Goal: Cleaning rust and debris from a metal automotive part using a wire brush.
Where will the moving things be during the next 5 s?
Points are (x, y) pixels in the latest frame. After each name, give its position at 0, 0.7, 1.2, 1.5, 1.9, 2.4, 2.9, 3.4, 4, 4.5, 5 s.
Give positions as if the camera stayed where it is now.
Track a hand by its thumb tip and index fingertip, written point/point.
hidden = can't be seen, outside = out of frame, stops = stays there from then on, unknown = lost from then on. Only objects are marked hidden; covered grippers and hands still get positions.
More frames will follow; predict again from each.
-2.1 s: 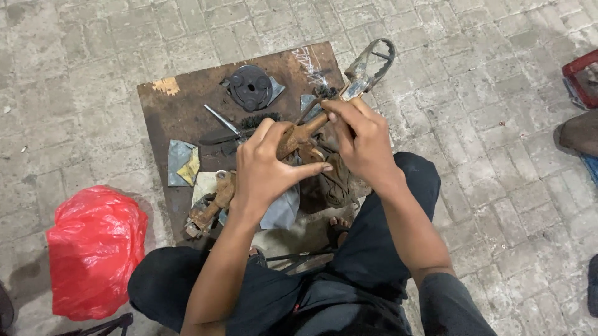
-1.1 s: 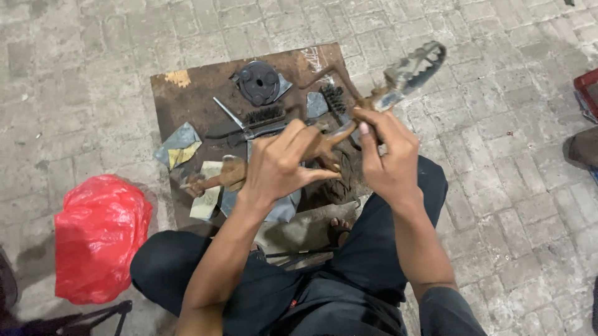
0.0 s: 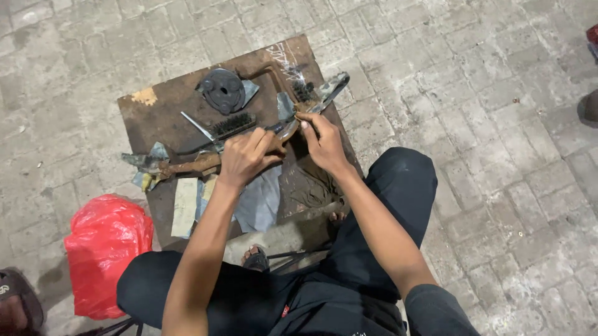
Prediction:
rusty metal footpeg bar: (248, 151) (239, 149) (239, 147) (235, 152) stops
dirty olive-brown rag: (318, 183) (318, 183) (318, 183) (318, 183) (318, 183) (305, 173) (311, 161) (276, 164) (262, 187) (308, 157) (291, 172)
small folded brown sandpaper piece: (299, 116) (300, 121) (302, 127) (296, 147) (306, 135) (313, 163) (330, 136) hidden hidden (315, 150) (305, 147)
left hand: (280, 155)/(271, 133) (275, 150)/(265, 134) (275, 148)/(263, 121) (279, 165)/(280, 167) (239, 155)/(274, 139) (214, 162)/(259, 137) (220, 162)/(262, 135) (213, 171)/(257, 132) (210, 186)/(215, 133) (187, 173)/(212, 127) (267, 189)/(284, 142)
right hand: (304, 123)/(297, 115) (302, 130)/(298, 115) (300, 132)/(299, 122) (305, 150)/(304, 144) (312, 144)/(305, 133) (316, 167)/(319, 167) (330, 146)/(321, 143) (273, 169)/(275, 172) (275, 193)/(272, 205) (309, 157)/(300, 161) (304, 150)/(292, 158)

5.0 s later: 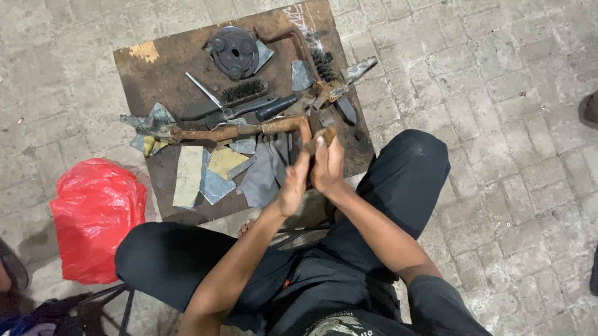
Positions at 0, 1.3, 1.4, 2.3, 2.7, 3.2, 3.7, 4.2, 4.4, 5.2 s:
dirty olive-brown rag: (313, 157) (311, 164) (313, 166) (309, 156) (315, 159) (312, 158) (327, 154) (318, 174) (308, 169) (350, 126)
small folded brown sandpaper piece: (326, 134) (328, 129) (328, 128) (321, 138) (336, 130) (335, 123) (341, 119) (351, 110) (355, 107) (371, 93)
left hand: (288, 170)/(307, 126) (326, 200)/(320, 160) (328, 206)/(321, 162) (238, 153)/(298, 121) (256, 160)/(313, 130) (305, 175)/(309, 165) (323, 197)/(326, 162) (302, 158)/(328, 158) (316, 178)/(326, 175) (260, 123)/(251, 154)
right hand: (325, 137)/(311, 143) (323, 126)/(328, 158) (326, 126)/(330, 159) (318, 137)/(309, 148) (328, 125)/(326, 149) (317, 136)/(317, 148) (327, 110)/(339, 142) (335, 157)/(323, 167) (329, 168)/(312, 182) (378, 99)/(359, 111)

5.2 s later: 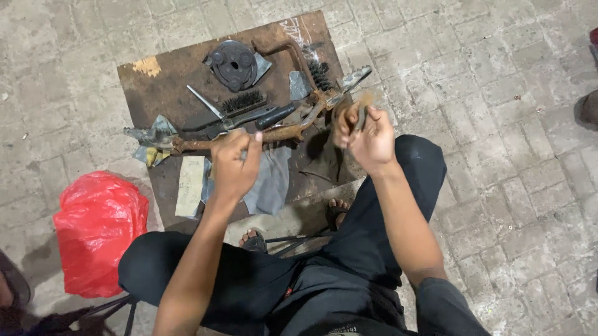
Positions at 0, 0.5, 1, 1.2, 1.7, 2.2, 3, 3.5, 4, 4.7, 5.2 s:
small folded brown sandpaper piece: (365, 100) (330, 126) (328, 168) (325, 172) (340, 167) (328, 169) (336, 187) (319, 102) (319, 110) (310, 122) (313, 118)
left hand: (258, 132)/(250, 163) (314, 178)/(315, 160) (315, 183)/(322, 172) (307, 179)/(316, 170) (306, 180)/(316, 169) (309, 179)/(316, 165) (308, 180)/(315, 166) (310, 178)/(314, 165) stops
right hand: (372, 105)/(354, 117) (337, 134)/(334, 150) (337, 166)/(338, 171) (334, 169)/(336, 166) (347, 168)/(351, 163) (333, 175)/(331, 171) (342, 186)/(338, 184) (327, 119)/(320, 103) (314, 129)/(316, 109) (309, 139)/(307, 118) (316, 134)/(311, 114)

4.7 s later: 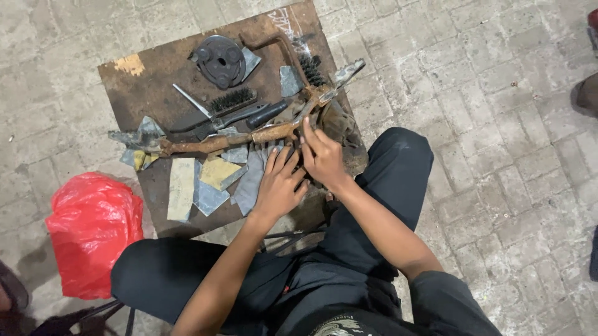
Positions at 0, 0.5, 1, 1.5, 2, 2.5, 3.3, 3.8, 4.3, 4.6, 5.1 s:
small folded brown sandpaper piece: (306, 119) (309, 115) (303, 119) (309, 116) (312, 110) (302, 119) (305, 115) (314, 108) (306, 117) (306, 115) (298, 123)
left hand: (308, 178)/(304, 169) (309, 177)/(307, 167) (264, 147)/(264, 136) (246, 144)/(235, 131) (248, 145)/(238, 134) stops
right hand: (305, 137)/(302, 115) (311, 131)/(307, 111) (306, 136)/(300, 118) (312, 132)/(304, 114) (315, 127)/(311, 107) (304, 135)/(299, 116) (306, 133)/(300, 113) (314, 128)/(312, 106) (309, 133)/(302, 115) (309, 134)/(303, 113) (303, 137)/(293, 120)

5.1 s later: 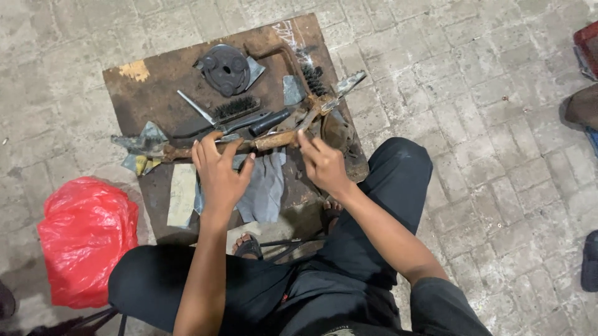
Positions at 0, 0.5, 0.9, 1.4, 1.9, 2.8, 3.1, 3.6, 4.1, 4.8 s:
small folded brown sandpaper piece: (300, 133) (309, 122) (301, 129) (306, 125) (314, 115) (312, 117) (311, 120) (314, 109) (309, 116) (308, 120)
right hand: (305, 147)/(295, 130) (309, 139)/(305, 120) (306, 147)/(298, 129) (310, 144)/(300, 122) (315, 137)/(308, 114) (309, 139)/(306, 116) (307, 139)/(307, 117) (318, 132)/(314, 107) (309, 137)/(308, 114) (312, 125)/(308, 114)

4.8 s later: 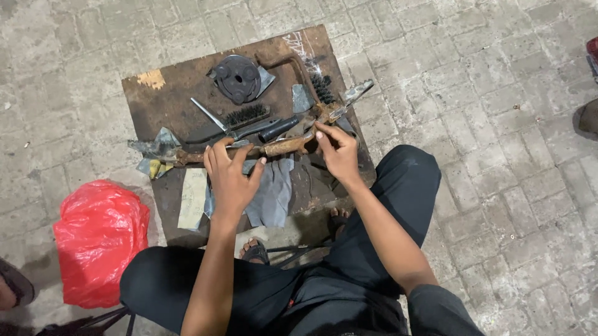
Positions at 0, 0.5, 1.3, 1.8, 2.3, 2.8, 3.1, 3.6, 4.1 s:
small folded brown sandpaper piece: (317, 128) (312, 140) (309, 142) (312, 142) (307, 144) (308, 144) (311, 142) (327, 129) (322, 133)
right hand: (321, 133)/(316, 122) (313, 142)/(310, 135) (314, 142)/(311, 140) (317, 141)/(312, 140) (311, 144)/(310, 141) (309, 145)/(310, 142) (313, 142)/(313, 140) (330, 133)/(329, 127) (326, 134)/(322, 127)

